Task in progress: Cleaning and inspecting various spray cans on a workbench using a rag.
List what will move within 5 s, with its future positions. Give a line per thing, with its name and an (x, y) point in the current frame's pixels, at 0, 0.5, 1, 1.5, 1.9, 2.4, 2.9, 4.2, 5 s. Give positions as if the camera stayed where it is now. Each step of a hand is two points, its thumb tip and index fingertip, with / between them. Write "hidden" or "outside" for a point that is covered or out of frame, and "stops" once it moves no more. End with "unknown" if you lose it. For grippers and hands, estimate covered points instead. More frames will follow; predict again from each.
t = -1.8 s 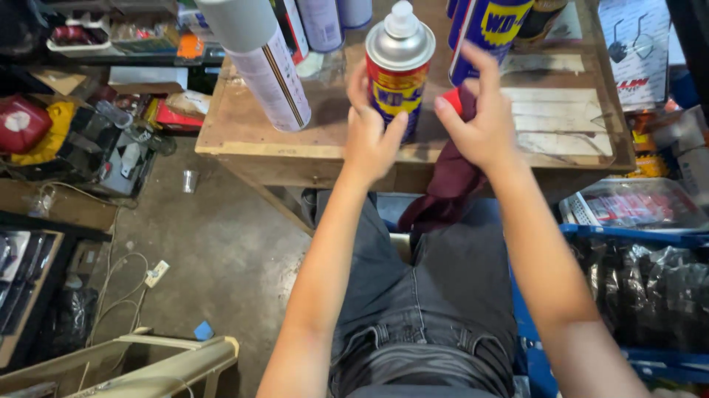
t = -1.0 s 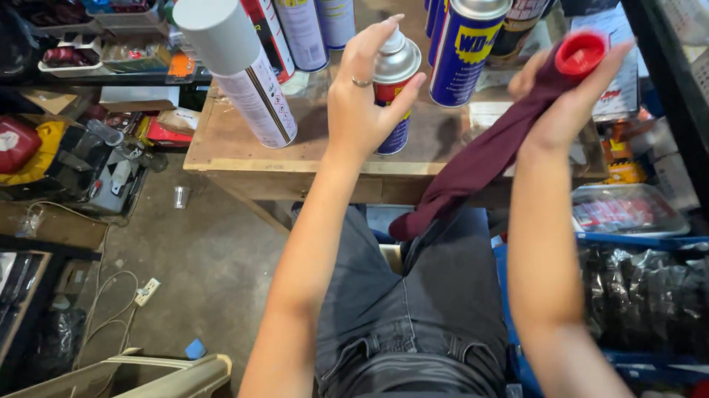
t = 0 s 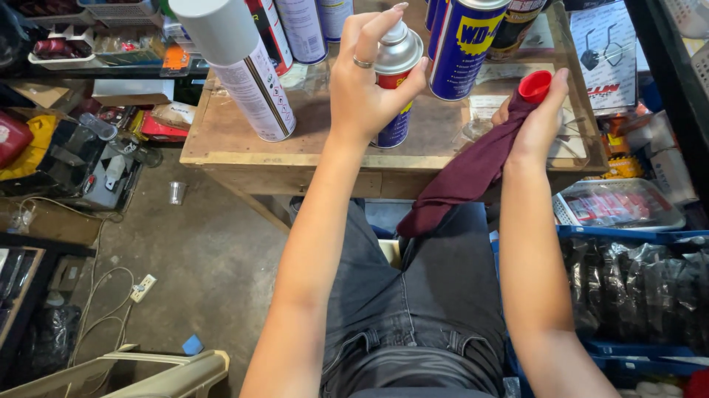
WD-40 spray can with red band: (394, 94) (391, 92) (386, 105) (386, 108) (386, 115) (391, 116) (388, 121) (389, 114) (385, 118)
red plastic cap: (535, 86) (538, 86) (534, 86) (532, 87) (528, 88) (438, 135) (498, 1) (380, 38) (387, 52)
maroon rag: (468, 171) (469, 171) (470, 172) (469, 173) (468, 172) (439, 200) (424, 124) (424, 147) (448, 154)
left hand: (424, 60)/(399, 10) (415, 68)/(342, 10) (401, 96)/(384, 29) (389, 89)/(388, 32) (347, 45)/(393, 43) (363, 58)/(395, 46) (363, 63)/(392, 48) (339, 72)/(351, 35) (340, 63)/(362, 40)
right hand: (573, 78)/(527, 87) (575, 77)/(529, 88) (570, 77)/(531, 86) (567, 75)/(528, 87) (562, 77)/(524, 89) (438, 139)/(439, 70) (535, 6)/outside (363, 56)/(378, 35) (514, 44)/(523, 49)

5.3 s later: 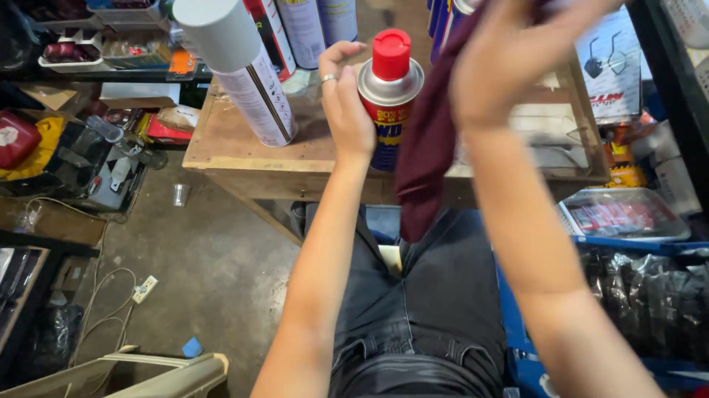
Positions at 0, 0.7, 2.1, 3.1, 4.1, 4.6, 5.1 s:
WD-40 spray can with red band: (388, 122) (379, 117) (380, 106) (380, 115) (381, 115) (378, 116) (358, 102)
red plastic cap: (391, 54) (386, 59) (374, 38) (376, 50) (378, 47) (373, 47) (369, 57)
maroon rag: (429, 138) (398, 178) (405, 217) (401, 204) (400, 206) (399, 199) (377, 189)
left hand: (349, 73)/(361, 49) (347, 80)/(369, 76) (336, 57)/(359, 65) (334, 65)/(358, 77) (336, 71)/(359, 78) (330, 78)/(351, 80) (335, 81)/(355, 83)
right hand: outside (409, 92)/(462, 24) (380, 157)/(412, 116) (385, 140)/(398, 107) (390, 141)/(426, 116) (398, 140)/(400, 130) (373, 61)/(377, 57)

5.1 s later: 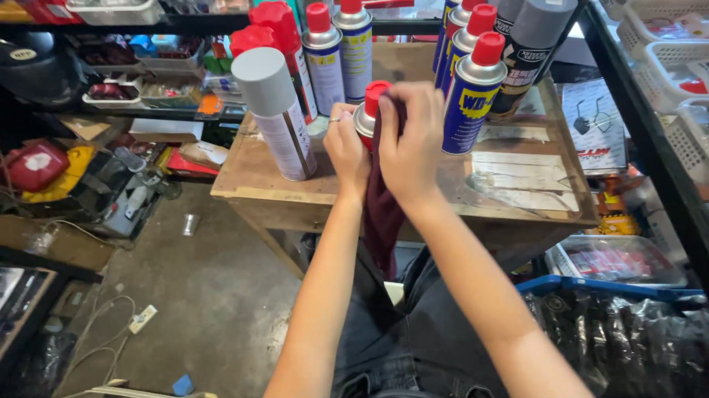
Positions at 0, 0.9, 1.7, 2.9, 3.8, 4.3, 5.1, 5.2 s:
WD-40 spray can with red band: (366, 133) hidden (387, 164) (390, 179) (391, 192) (392, 179) (393, 156) (393, 158)
red plastic cap: (377, 96) hidden (402, 117) (404, 131) hidden hidden hidden hidden
maroon rag: (381, 205) (387, 190) (409, 204) (414, 208) (422, 209) (403, 218) stops
left hand: (347, 114)/(364, 118) (364, 120)/(380, 124) (369, 118)/(389, 120) (389, 119)/(410, 118) (375, 128)/(393, 127) (378, 123)/(379, 111) (375, 129)/(384, 117) (373, 130)/(385, 120)
right hand: (382, 99)/(385, 96) (376, 101)/(401, 76) (422, 102)/(420, 92) (454, 112)/(425, 124) (352, 111)/(396, 115) (383, 106)/(390, 85) (394, 126)/(431, 89) (396, 126)/(433, 88)

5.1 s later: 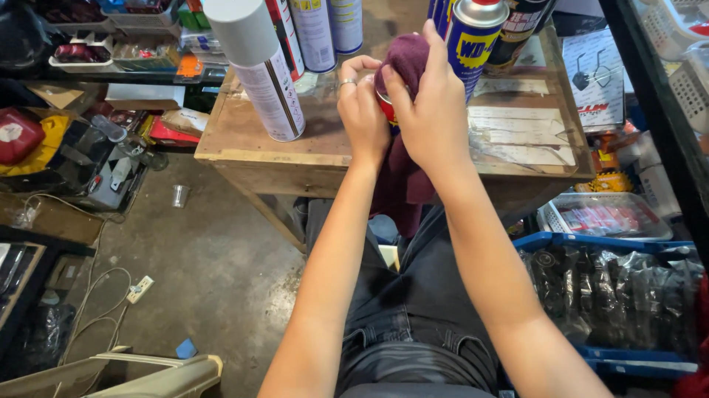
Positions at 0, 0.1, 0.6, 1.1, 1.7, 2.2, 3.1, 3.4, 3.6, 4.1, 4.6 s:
WD-40 spray can with red band: (388, 112) (388, 114) (389, 110) (392, 113) (403, 116) (392, 103) (400, 98) (400, 109) (388, 106) (394, 102) (394, 117)
red plastic cap: hidden hidden (400, 65) (407, 63) (407, 60) (392, 42) (407, 43) (402, 50) (363, 61) (397, 42) (390, 62)
maroon rag: (401, 171) (400, 173) (414, 152) (415, 157) (430, 124) (417, 122) (397, 166) (411, 169) (400, 190) (400, 185) (411, 177)
left hand: (367, 81)/(377, 68) (366, 82)/(378, 70) (363, 82)/(377, 67) (365, 82)/(386, 70) (367, 82)/(395, 71) (354, 84)/(374, 62) (387, 120)/(382, 84) (400, 139)/(393, 97) (400, 143)/(387, 105) (413, 137)/(374, 89) (414, 146)/(378, 103)
right hand: (389, 74)/(429, 28) (391, 74)/(432, 26) (400, 15)/(379, 41) (410, 28)/(392, 15) (401, 141)/(438, 119) (384, 145)/(423, 119) (459, 65)/(448, 8) (456, 63)/outside (429, 96)/(419, 34) (442, 80)/(408, 62) (493, 80)/(445, 19)

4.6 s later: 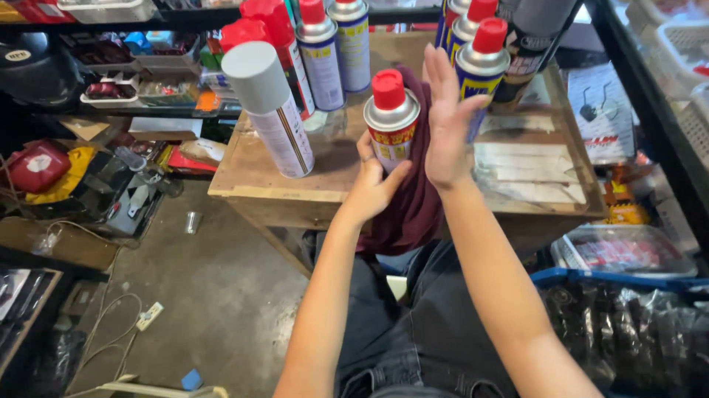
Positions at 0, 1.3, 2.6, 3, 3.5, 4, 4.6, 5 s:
WD-40 spray can with red band: (393, 140) (395, 132) (392, 132) (390, 130) (377, 121) (377, 120) (367, 119) (374, 120)
red plastic cap: (388, 88) (400, 77) (393, 76) (395, 70) (365, 54) (367, 48) (349, 52) (363, 51)
maroon rag: (410, 199) (404, 203) (407, 208) (406, 210) (411, 210) (403, 213) (405, 221) (408, 224)
left hand: (414, 167)/(378, 127) (413, 162)/(382, 113) (411, 158)/(377, 112) (410, 156)/(377, 112) (389, 131)/(355, 110) (396, 135)/(366, 115) (381, 134)/(355, 117) (397, 147)/(361, 116)
right hand: (485, 106)/(437, 50) (424, 128)/(422, 95) (415, 146)/(414, 138) (413, 161)/(415, 152) (411, 162)/(414, 153) (409, 169)/(410, 163) (415, 174)/(407, 148) (411, 182)/(396, 150)

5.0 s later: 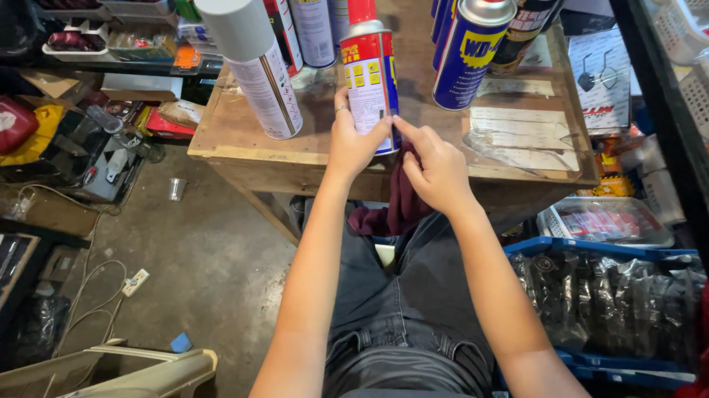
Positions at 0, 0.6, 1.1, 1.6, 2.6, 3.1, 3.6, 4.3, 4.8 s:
WD-40 spray can with red band: (371, 88) (372, 89) (375, 92) (387, 98) (378, 90) (380, 91) (387, 90) stops
red plastic cap: (362, 10) (360, 13) (366, 19) (397, 26) (372, 8) (377, 8) (394, 7) (391, 11) (401, 13)
maroon rag: (401, 199) (402, 198) (409, 204) (409, 206) (403, 184) stops
left hand: (394, 118)/(357, 84) (389, 109)/(359, 85) (390, 109)/(362, 89) (387, 100)/(378, 97) (373, 99)/(361, 64) (386, 107)/(364, 62) (391, 118)/(372, 61) (400, 120)/(374, 63) (395, 120)/(378, 66)
right hand: (406, 156)/(393, 121) (409, 157)/(395, 115) (414, 155)/(390, 96) (416, 153)/(396, 100) (396, 114)/(403, 90) (393, 117)/(405, 93) (400, 120)/(408, 94) (398, 120)/(405, 98) (404, 121)/(406, 93)

